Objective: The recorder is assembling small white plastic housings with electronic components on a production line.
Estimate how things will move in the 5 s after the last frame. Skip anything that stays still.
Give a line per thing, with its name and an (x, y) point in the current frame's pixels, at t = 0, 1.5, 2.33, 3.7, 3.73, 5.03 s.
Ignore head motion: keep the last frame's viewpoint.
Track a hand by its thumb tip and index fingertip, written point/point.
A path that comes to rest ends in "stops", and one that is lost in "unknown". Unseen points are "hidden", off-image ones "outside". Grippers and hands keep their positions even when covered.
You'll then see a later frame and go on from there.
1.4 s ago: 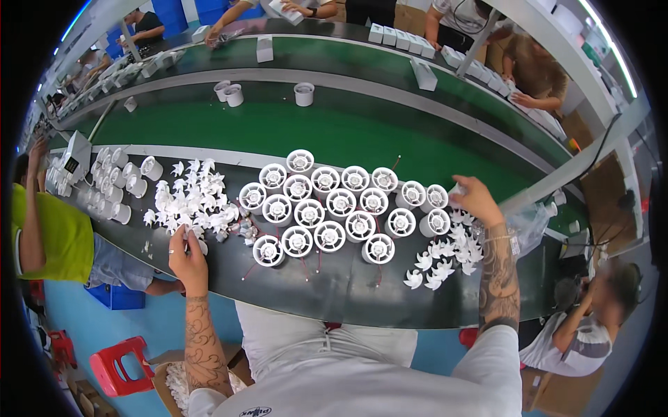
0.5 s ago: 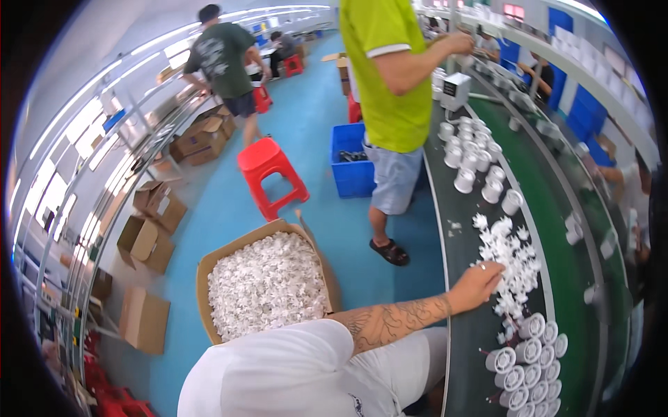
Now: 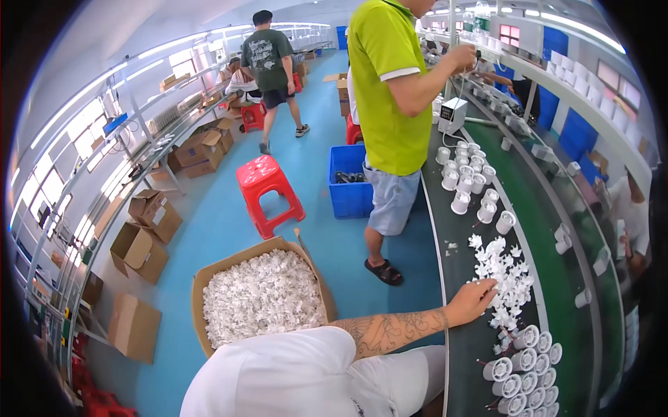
left hand: (493, 292)/(494, 283) outside outside (479, 384)/(493, 379) (480, 368)/(494, 362) (459, 304)/(467, 297)

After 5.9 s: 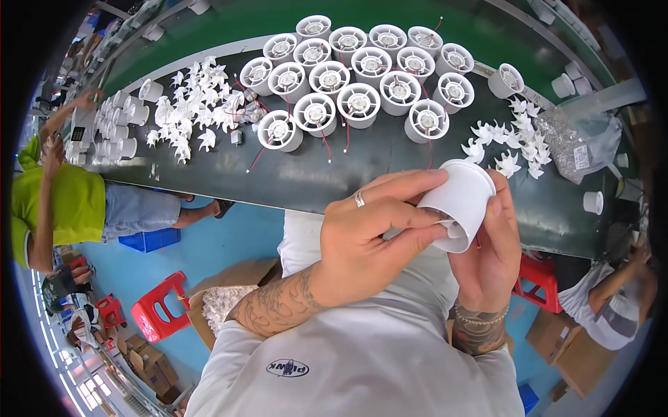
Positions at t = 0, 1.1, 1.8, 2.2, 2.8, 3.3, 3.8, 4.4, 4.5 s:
white cylindrical fan housing: (457, 204) (455, 199) (444, 226) (451, 211) (426, 179) stops
small white fan impeller: (449, 229) (454, 217) (444, 245) (459, 229) hidden hidden hidden hidden hidden
left hand: (434, 232)/(431, 221) (443, 223)/(455, 167) (431, 243)/(441, 207) (443, 240)/(449, 188) (431, 200)/(425, 167) (436, 188)/(431, 157) (436, 193)/(431, 169) (425, 196)/(429, 151) (417, 193)/(419, 146)
right hand: (498, 196)/(481, 173) (499, 184)/(471, 166) (477, 208)/(455, 198) (473, 193)/(455, 185) (450, 182)/(445, 174) (449, 171)/(452, 166) (450, 172)/(452, 169) (509, 159)/(510, 155) (510, 161)/(517, 147)

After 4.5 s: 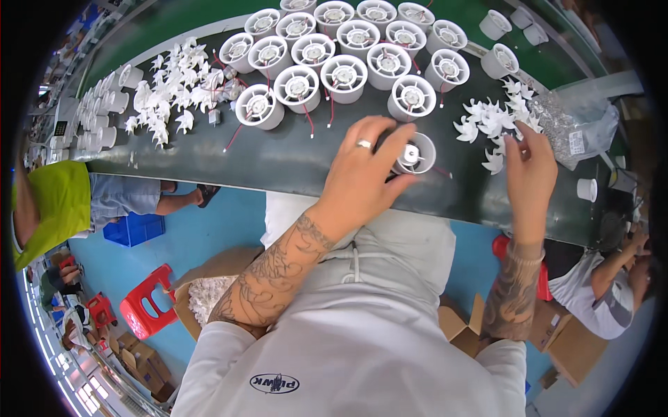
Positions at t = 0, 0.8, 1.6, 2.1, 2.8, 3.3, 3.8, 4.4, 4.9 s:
white cylindrical fan housing: (414, 154) (443, 140) (473, 166) (543, 192) (557, 185) stops
white cylindrical fan housing: (411, 98) (411, 98) (411, 98) (411, 98) (411, 98) (411, 98) (396, 127) (413, 156) (409, 168)
small white fan impeller: hidden hidden hidden (492, 168) (456, 139) (361, 165) (351, 181) (421, 187) (417, 204)
left hand: (406, 172)/(408, 120) (395, 171)/(395, 123) (434, 197)/(431, 185) (217, 152)/(219, 157) (369, 189)/(382, 167) (372, 166)/(368, 137) (353, 187)/(341, 158) (386, 190)/(391, 170) (388, 196)/(389, 181)
right hand: (504, 140)/(512, 126) (444, 149)/(463, 112) (503, 168)/(483, 136) (537, 184)/(554, 171) (464, 147)/(466, 131) (422, 132)/(428, 102) (388, 153)/(400, 132) (449, 142)/(409, 132) (442, 157)/(409, 144)

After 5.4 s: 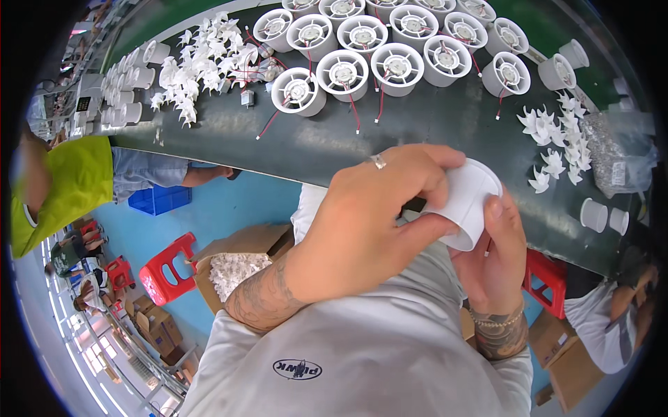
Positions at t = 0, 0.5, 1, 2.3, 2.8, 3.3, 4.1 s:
white cylindrical fan housing: (594, 215) (594, 215) hidden (607, 262) hidden hidden hidden
white cylindrical fan housing: (466, 202) (463, 208) (580, 207) (608, 211) stops
white cylindrical fan housing: hidden hidden outside outside (467, 148) (390, 172) (481, 124)
white cylindrical fan housing: outside outside outside outside outside outside (523, 174)
left hand: (436, 222)/(436, 192) (451, 233)/(460, 170) (385, 193)/(401, 153) outside (433, 193)/(453, 97) (407, 200)/(398, 139) (425, 205)/(431, 178)
right hand: (504, 196)/(462, 169) (506, 186)/(455, 171) (576, 214)/(590, 211) (602, 261)/(614, 256) unknown

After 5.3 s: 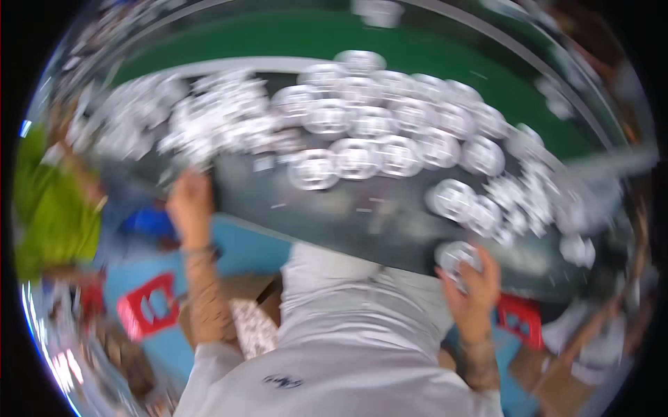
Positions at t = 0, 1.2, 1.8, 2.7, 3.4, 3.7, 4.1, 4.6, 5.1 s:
white cylindrical fan housing: (457, 261) (439, 264) (472, 269) (477, 282) (481, 295) (469, 294) (462, 303) (573, 245) (583, 264)
small white fan impeller: hidden hidden (275, 171) (479, 310) hidden hidden hidden hidden hidden
left hand: (200, 174)/(195, 169) (173, 131)/(170, 121) (278, 175)/(284, 163) (461, 309)/(472, 299) (462, 312)/(457, 295) (446, 314)/(462, 276) (437, 321)/(453, 291) (237, 204)/(233, 192) (246, 153)/(230, 134)
right hand: (444, 276)/(464, 265) (441, 287)/(462, 283) (475, 286)/(495, 280) (515, 287)/(486, 260) (504, 306)/(493, 271) (496, 293)/(472, 267) (485, 304)/(480, 291) (560, 251)/(575, 245) (516, 229)/(522, 214)

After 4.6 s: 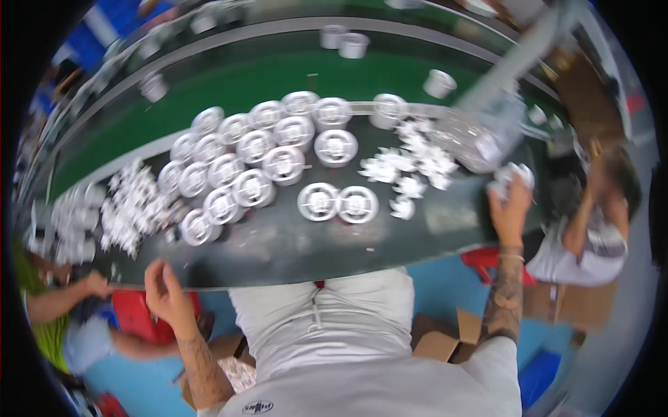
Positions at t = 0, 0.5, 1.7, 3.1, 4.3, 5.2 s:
white cylindrical fan housing: (507, 182) (520, 195) (520, 195) (520, 195) (520, 195) hidden
white cylindrical fan housing: (388, 111) (388, 111) (438, 127) (395, 233) (498, 206) hidden
white cylindrical fan housing: (439, 83) (439, 83) (439, 83) (439, 83) (439, 83) (403, 79)
small white fan impeller: hidden hidden (174, 212) (377, 267) hidden hidden
left hand: (169, 264)/(163, 255) (168, 220)/(151, 208) (169, 226)/(163, 197) (363, 271)/(342, 271) (265, 268)/(266, 250) (161, 238)/(150, 228)
right hand: (497, 194)/(511, 181) (410, 195)/(407, 179) (470, 128)/(452, 101) (453, 220)/(399, 188) (499, 221)/(507, 208) (428, 80)/(433, 73)

